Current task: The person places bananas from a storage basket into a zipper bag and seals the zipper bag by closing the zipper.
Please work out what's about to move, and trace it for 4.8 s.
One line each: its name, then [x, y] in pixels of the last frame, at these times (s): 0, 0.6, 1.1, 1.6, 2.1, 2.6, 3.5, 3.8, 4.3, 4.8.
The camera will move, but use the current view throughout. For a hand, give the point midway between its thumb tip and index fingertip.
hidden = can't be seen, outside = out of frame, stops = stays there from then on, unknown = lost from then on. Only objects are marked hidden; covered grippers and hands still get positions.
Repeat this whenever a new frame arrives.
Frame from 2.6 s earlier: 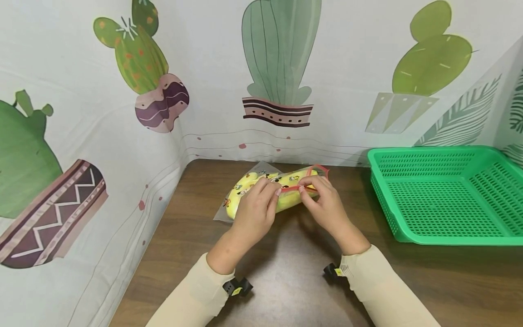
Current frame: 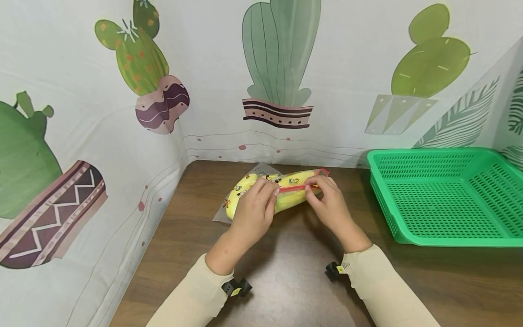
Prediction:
right hand: [308, 187] [310, 187] [313, 185] [316, 184] [318, 184] [321, 183] [328, 184] [330, 184] [323, 182] [317, 184]

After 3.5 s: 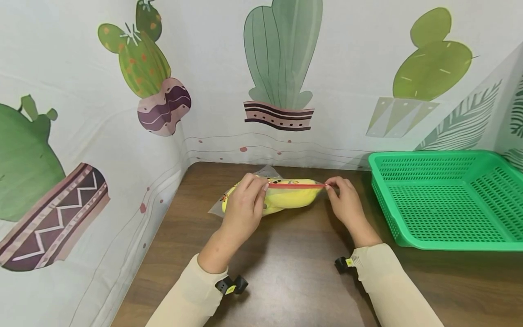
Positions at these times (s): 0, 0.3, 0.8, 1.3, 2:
clear zipper bag of bananas: [271, 194] [272, 194] [272, 194] [273, 198] [289, 206]
left hand: [270, 186] [271, 186] [274, 188] [293, 204] [278, 197]
right hand: [329, 186] [331, 186] [324, 185] [318, 186] [326, 195]

